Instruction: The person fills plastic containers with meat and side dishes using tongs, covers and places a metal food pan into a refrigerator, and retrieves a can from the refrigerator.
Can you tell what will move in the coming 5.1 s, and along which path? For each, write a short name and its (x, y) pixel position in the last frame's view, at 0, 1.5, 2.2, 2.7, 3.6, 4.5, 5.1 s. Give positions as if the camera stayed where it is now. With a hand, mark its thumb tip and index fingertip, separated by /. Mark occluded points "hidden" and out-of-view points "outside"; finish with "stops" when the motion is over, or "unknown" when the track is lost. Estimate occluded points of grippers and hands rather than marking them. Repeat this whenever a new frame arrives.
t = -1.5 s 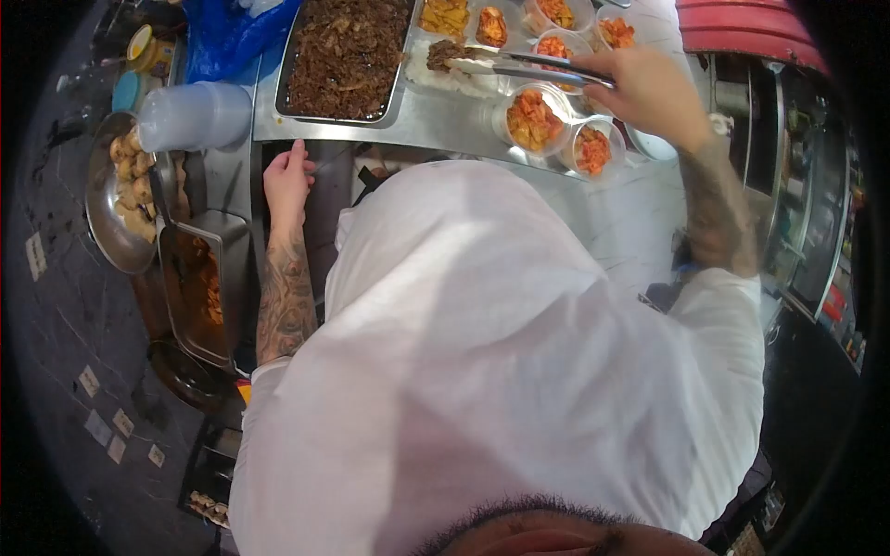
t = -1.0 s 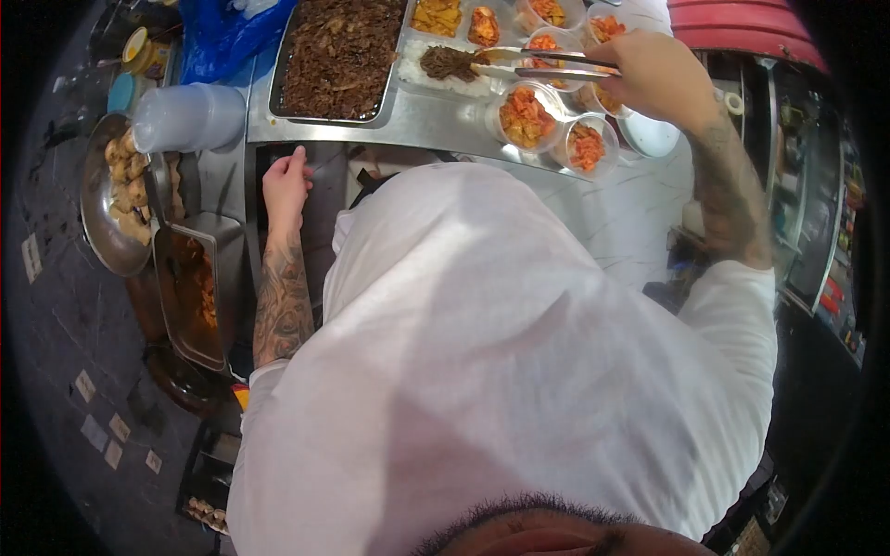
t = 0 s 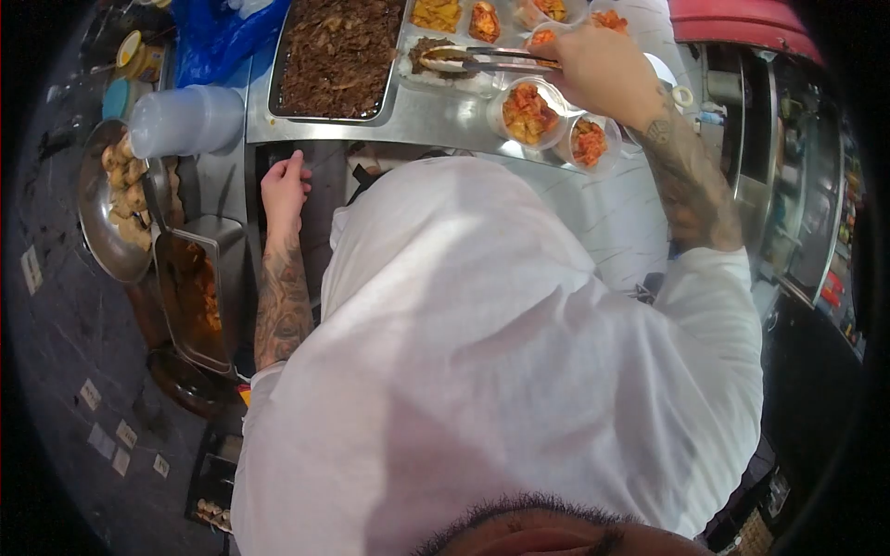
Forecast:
metal tongs with black grips: (501, 60) (511, 55) (487, 40) (378, 39) (531, 63) (539, 65) (537, 54)
left hand: (302, 153)/(309, 166) (302, 150)/(308, 161) (287, 133)/(297, 141) (271, 113)/(281, 122) (283, 140)/(291, 147) stops
right hand: (564, 72)/(550, 59) (573, 78)/(558, 51) (564, 56)/(542, 28) (419, 6)/(428, 2) (592, 86)/(586, 64) (603, 82)/(587, 58) (593, 77)/(579, 54)

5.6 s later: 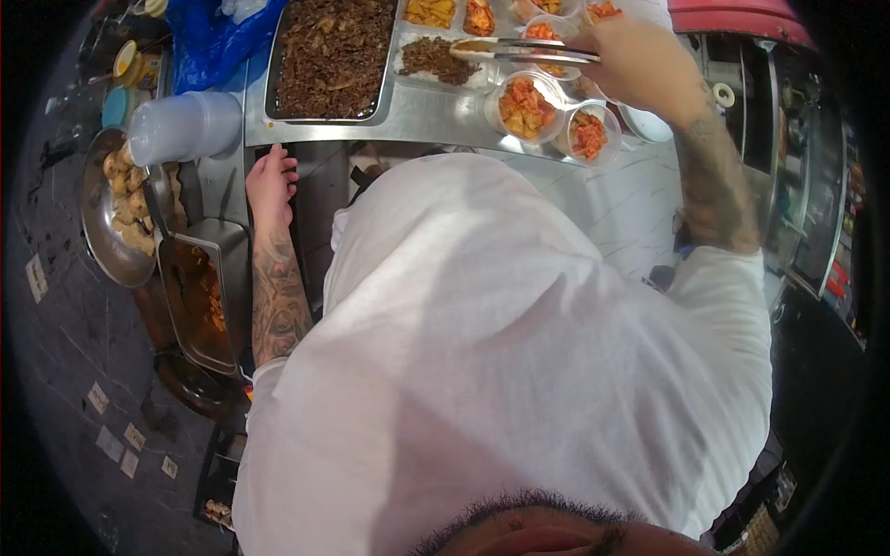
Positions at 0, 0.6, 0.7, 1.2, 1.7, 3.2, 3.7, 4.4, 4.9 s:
metal tongs with black grips: (531, 50) (541, 54) (543, 56) (513, 34) (385, 29) (349, 16) (383, 12) (430, 12) (419, 15)
round clear plastic food container: (527, 107) (527, 107) (527, 107) (527, 107) (527, 107) (527, 107) (527, 107) (525, 112) (373, 107)
left hand: (283, 147)/(290, 151) (280, 151)/(289, 156) (279, 154)/(287, 160) (275, 152)/(284, 157) (267, 151)/(277, 156) (403, 123)/(404, 133) unknown
right hand: (596, 63)/(578, 41) (607, 57)/(592, 39) (603, 60)/(587, 43) (593, 47)/(572, 23) (453, 19)/(463, 13) outside unknown

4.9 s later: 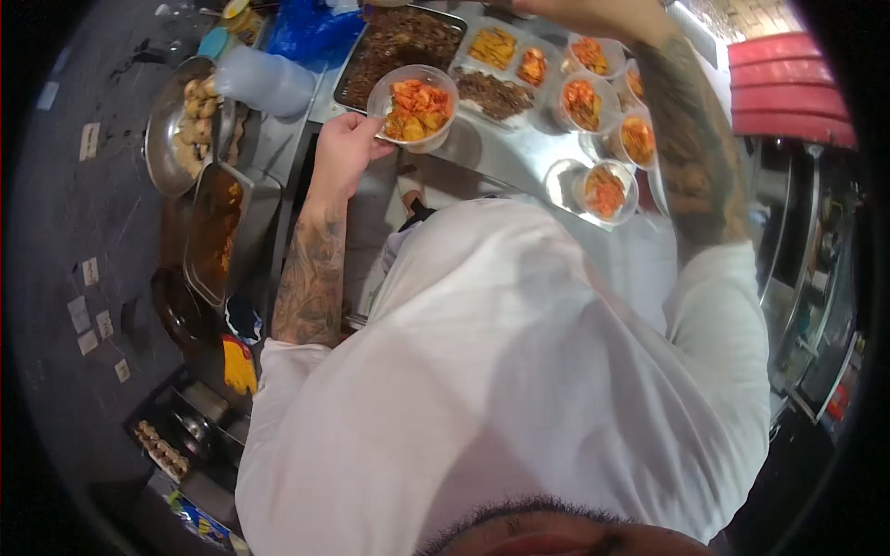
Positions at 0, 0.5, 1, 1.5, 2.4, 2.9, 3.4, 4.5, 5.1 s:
metal tongs with black grips: (458, 37) (438, 34) (440, 42) (479, 38) outside (559, 66) (697, 165) (561, 44) (451, 48)
round clear plastic food container: (414, 108) (377, 58) (392, 47) (332, 74) (340, 78) (438, 93) (560, 152) hidden (542, 141)
round clear plastic food container: (605, 193) (605, 193) (605, 193) (605, 193) (605, 193) (605, 193) (605, 193) (535, 159) (318, 86)
left hand: (381, 118)/(386, 126) (346, 72)/(351, 82) (366, 64)/(367, 77) (309, 94)/(318, 97) (319, 97)/(326, 99) (403, 105)/(401, 118) (527, 145)/(518, 153) (494, 174)/(496, 183) (292, 112)/(299, 124)
right hand: (535, 5)/outside (529, 39)/(514, 11) (525, 43)/(500, 11) (533, 40)/(529, 21) outside (666, 118)/(629, 62) (734, 229)/(735, 188) (621, 77)/(616, 52) (509, 50)/(506, 43)

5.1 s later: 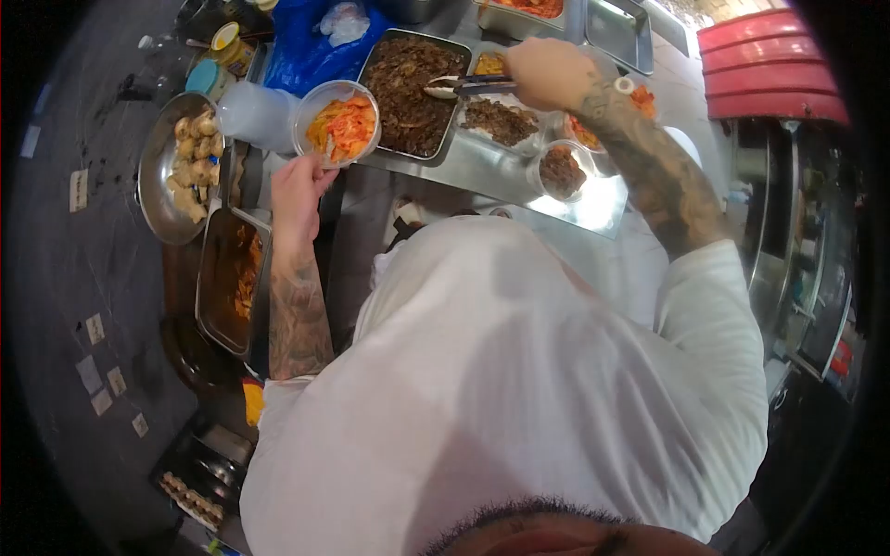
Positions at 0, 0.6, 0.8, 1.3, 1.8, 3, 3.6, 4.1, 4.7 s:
metal tongs with black grips: (476, 85) (507, 16) (468, 50) (513, 44) (541, 74) (495, 87) (514, 67) (444, 95) (480, 35)
round clear plastic food container: (338, 125) (367, 81) (389, 74) (400, 66) (384, 75) (404, 86) (369, 111) (326, 114) (354, 106)
left hand: (313, 154)/(322, 167) (336, 94)/(347, 107) (356, 86)/(366, 101) (369, 90)/(379, 100) (354, 93)/(364, 95) (375, 109)/(379, 117) (340, 132)/(354, 143) (301, 142)/(309, 150) (330, 130)/(340, 144)
right hand: (534, 88)/(528, 79) (586, 51)/(572, 23) (552, 65)/(535, 33) (591, 72)/(572, 34) (606, 108)/(599, 79) (586, 120)/(569, 85) (595, 102)/(582, 74) (496, 93)/(490, 87) (561, 53)/(563, 42)

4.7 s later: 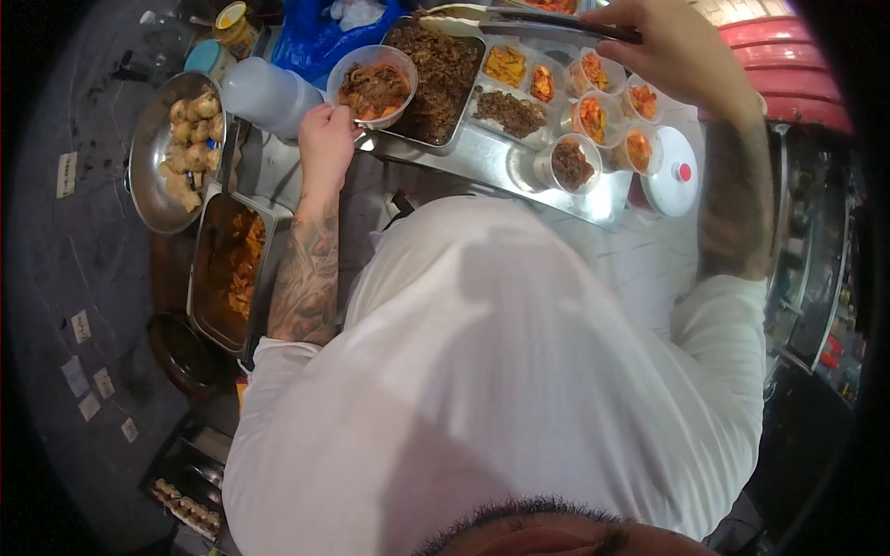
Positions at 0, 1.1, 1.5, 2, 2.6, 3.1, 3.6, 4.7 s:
metal tongs with black grips: (531, 22) (747, 219) (719, 248) (688, 244) (670, 240) (681, 164) (492, 50) (537, 37)
round clear plastic food container: (373, 88) (566, 139) (633, 214) (616, 188) stops
round clear plastic food container: (594, 118) (594, 118) (594, 118) (594, 118) (596, 116) (561, 69) (332, 120) (368, 94)
left hand: (348, 110)/(357, 125) (531, 133)/(531, 151) (618, 224)/(615, 234) (621, 185)/(607, 187) (588, 104)/(569, 107) (527, 63)/(524, 74) (291, 140)/(302, 143) (336, 108)/(342, 123)
right hand: (609, 48)/(606, 39) (749, 275)/(758, 243) (728, 309)/(735, 287) (698, 286)/(701, 268) (674, 290)/(684, 272) (691, 234)/(701, 214) (539, 73)/(540, 66) (609, 59)/(593, 39)

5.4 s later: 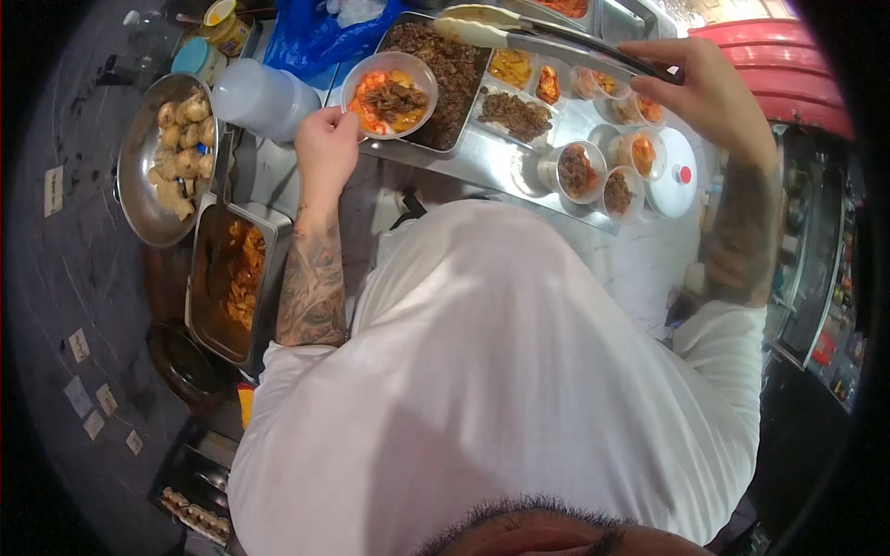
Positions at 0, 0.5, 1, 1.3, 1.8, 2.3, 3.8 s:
metal tongs with black grips: (559, 43) (492, 100) (553, 41) (578, 37) (527, 97) (515, 120) (476, 91)
round clear plastic food container: (389, 97) (348, 112) (354, 105) (374, 93) (406, 95) (406, 104) (341, 120)
left hand: (352, 116)/(357, 125) (312, 136)/(322, 137) (319, 127)/(329, 132) (337, 113)/(344, 124) (367, 112)/(367, 125) (365, 118)/(361, 133) (304, 146)/(313, 147)
right hand: (638, 83)/(618, 50) (556, 102)/(554, 90) (635, 66)/(617, 46) (688, 79)/(654, 32) (626, 116)/(595, 73) (618, 132)/(589, 101) (542, 94)/(537, 83)

